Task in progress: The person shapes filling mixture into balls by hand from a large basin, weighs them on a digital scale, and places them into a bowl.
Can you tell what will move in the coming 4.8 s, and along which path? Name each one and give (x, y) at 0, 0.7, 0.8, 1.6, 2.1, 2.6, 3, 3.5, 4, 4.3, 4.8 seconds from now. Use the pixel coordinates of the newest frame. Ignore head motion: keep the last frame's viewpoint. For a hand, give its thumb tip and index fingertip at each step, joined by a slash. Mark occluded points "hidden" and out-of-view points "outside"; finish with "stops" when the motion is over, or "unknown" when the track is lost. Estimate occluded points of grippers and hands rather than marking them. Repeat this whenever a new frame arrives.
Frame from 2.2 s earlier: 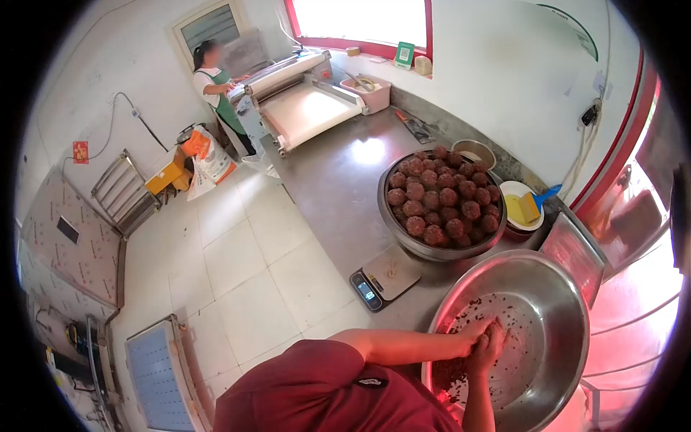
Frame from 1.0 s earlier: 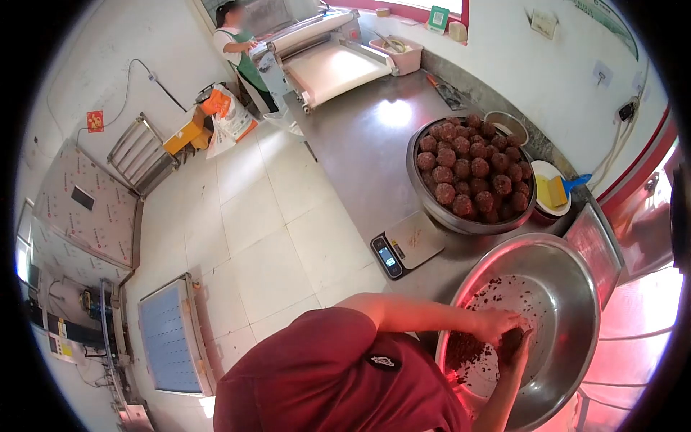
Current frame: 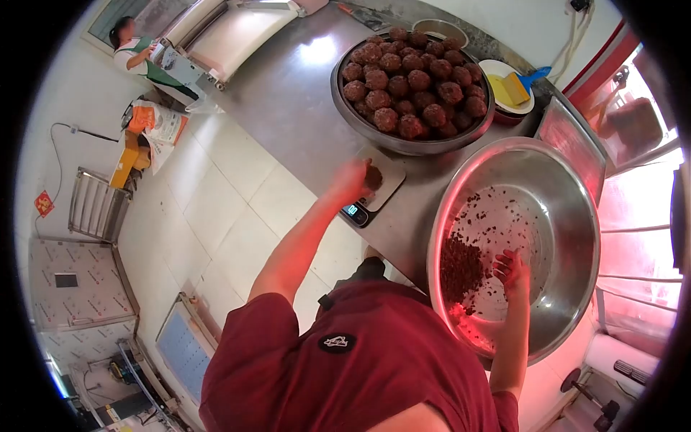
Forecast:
dark red filling ball: (370, 177) (371, 175) (371, 175) (371, 174) (411, 85) hidden hidden hidden hidden hidden hidden
left hand: (367, 192)/(366, 166) (337, 175)/(331, 150) (339, 176)/(333, 152) (370, 186)/(380, 166) (415, 104)/(427, 76) (494, 205)/(501, 200) (490, 197)/(498, 196) (491, 199)/(498, 197) (490, 201)/(499, 201) (492, 198)/(499, 199) (496, 209)/(500, 210)
right hand: (519, 249)/(505, 252) (471, 238)/(481, 222) (458, 247)/(466, 229) (452, 252)/(460, 234) (457, 252)/(466, 234) (525, 214)/(539, 213) (527, 209)/(530, 208) (491, 193)/(491, 192) (518, 272)/(517, 272) (490, 304)/(497, 293) (487, 258)/(495, 250)

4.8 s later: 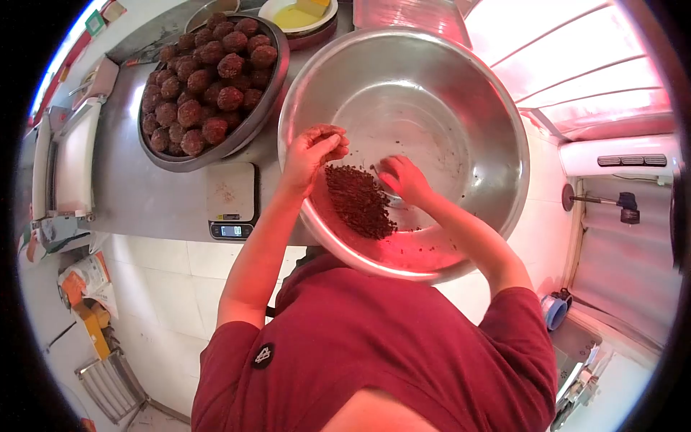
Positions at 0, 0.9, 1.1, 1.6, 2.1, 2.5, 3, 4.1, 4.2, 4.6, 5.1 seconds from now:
dark red filling ball: hidden hidden hidden (377, 176) (375, 166) (375, 162) (386, 157) (382, 166) (378, 169) (379, 162) (386, 151)
pile of loose crumbly filling: (357, 201) (358, 217) (350, 199) (373, 218) stops
left hand: (335, 136)/(342, 133) (349, 182)/(339, 173) (366, 191)/(356, 187) (371, 161)/(372, 166) (360, 146)/(379, 145) (359, 137)/(380, 140) (378, 131)/(398, 135) (359, 128)/(386, 132) (359, 136)/(385, 138) (367, 129)/(395, 128) (366, 127)/(390, 132)
right hand: (381, 176)/(385, 162) (361, 212)/(354, 193) (368, 198)/(353, 191) (379, 163)/(364, 172) (371, 153)/(362, 149) (373, 154)/(364, 144) (394, 142)/(386, 133) (381, 163)/(382, 152) (380, 171)/(378, 164) (374, 167)/(376, 156) (381, 150)/(381, 142)

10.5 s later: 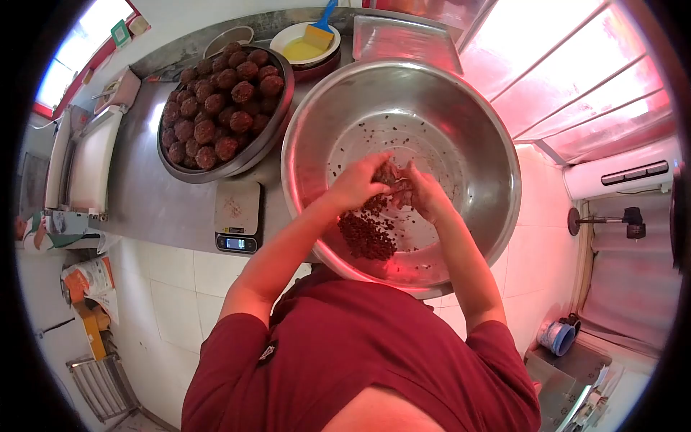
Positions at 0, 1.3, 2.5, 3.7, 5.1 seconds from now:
dark red filling ball: (384, 175) (232, 212) (233, 212) hidden hidden
pile of loose crumbly filling: (366, 234) (366, 234) (362, 224) stops
left hand: (386, 188)/(391, 152) (229, 219)/(208, 195) (241, 228)/(236, 198) (223, 62)/(224, 53) (313, 123)/(331, 117)
right hand: (409, 163)/(391, 178) (394, 229)/(396, 220) (381, 224)/(383, 201) (426, 175)/(428, 179) (409, 165)/(406, 161)

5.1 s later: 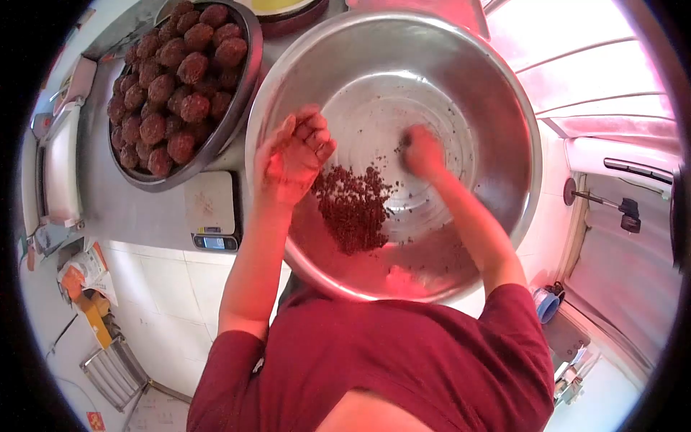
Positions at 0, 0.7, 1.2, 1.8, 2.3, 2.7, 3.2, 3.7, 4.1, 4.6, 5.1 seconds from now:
dark red filling ball: hidden hidden hidden hidden hidden hidden (365, 248) (374, 199) (358, 192) (341, 174) (324, 170)
pile of loose crumbly filling: (353, 207) (350, 212) (352, 209) (348, 204) (326, 234) (341, 252) (367, 269) (375, 256) (375, 256) (371, 235) (340, 244)
left hand: (284, 119)/(312, 106) (343, 160)/(341, 144) (318, 168)/(322, 158) (343, 192)/(326, 173) (342, 159)/(334, 136) (354, 167)/(354, 147) (339, 159)/(344, 146) (340, 158)/(371, 164) (343, 160)/(372, 154) (318, 150)/(342, 143) (301, 146)/(323, 137)
right hand: (413, 144)/(410, 138) (356, 254)/(338, 241) (381, 241)/(385, 225) (366, 194)/(372, 164) (327, 234)/(316, 205) (332, 244)/(324, 226) (354, 252)/(348, 252) (376, 175)/(360, 175) (349, 187)/(367, 153) (370, 228)/(380, 209) (332, 241)/(320, 220)

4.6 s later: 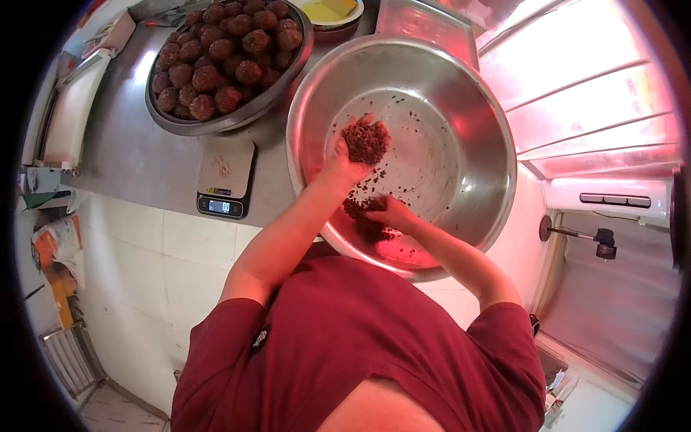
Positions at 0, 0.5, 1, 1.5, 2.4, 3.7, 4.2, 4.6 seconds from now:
dark red filling ball: (365, 141) (351, 138) (354, 136) (367, 146) (381, 150) (396, 149) (386, 165) (380, 157)
pile of loose crumbly filling: (369, 219) (348, 212) (377, 233) (384, 228) stops
left hand: (351, 121)/(370, 117) (337, 116)/(356, 112) (342, 114)/(360, 111) (354, 124)/(373, 124) (366, 118)/(389, 124) (384, 113)/(410, 132) (374, 129)/(387, 140) (365, 119)/(392, 137)
right hand: (368, 215)/(377, 202) (339, 213)/(332, 192) (368, 242)/(368, 236) (422, 126)/(418, 129) (379, 143)/(376, 139) (404, 137)/(398, 134) (381, 157)/(382, 148) (379, 158)/(385, 135)

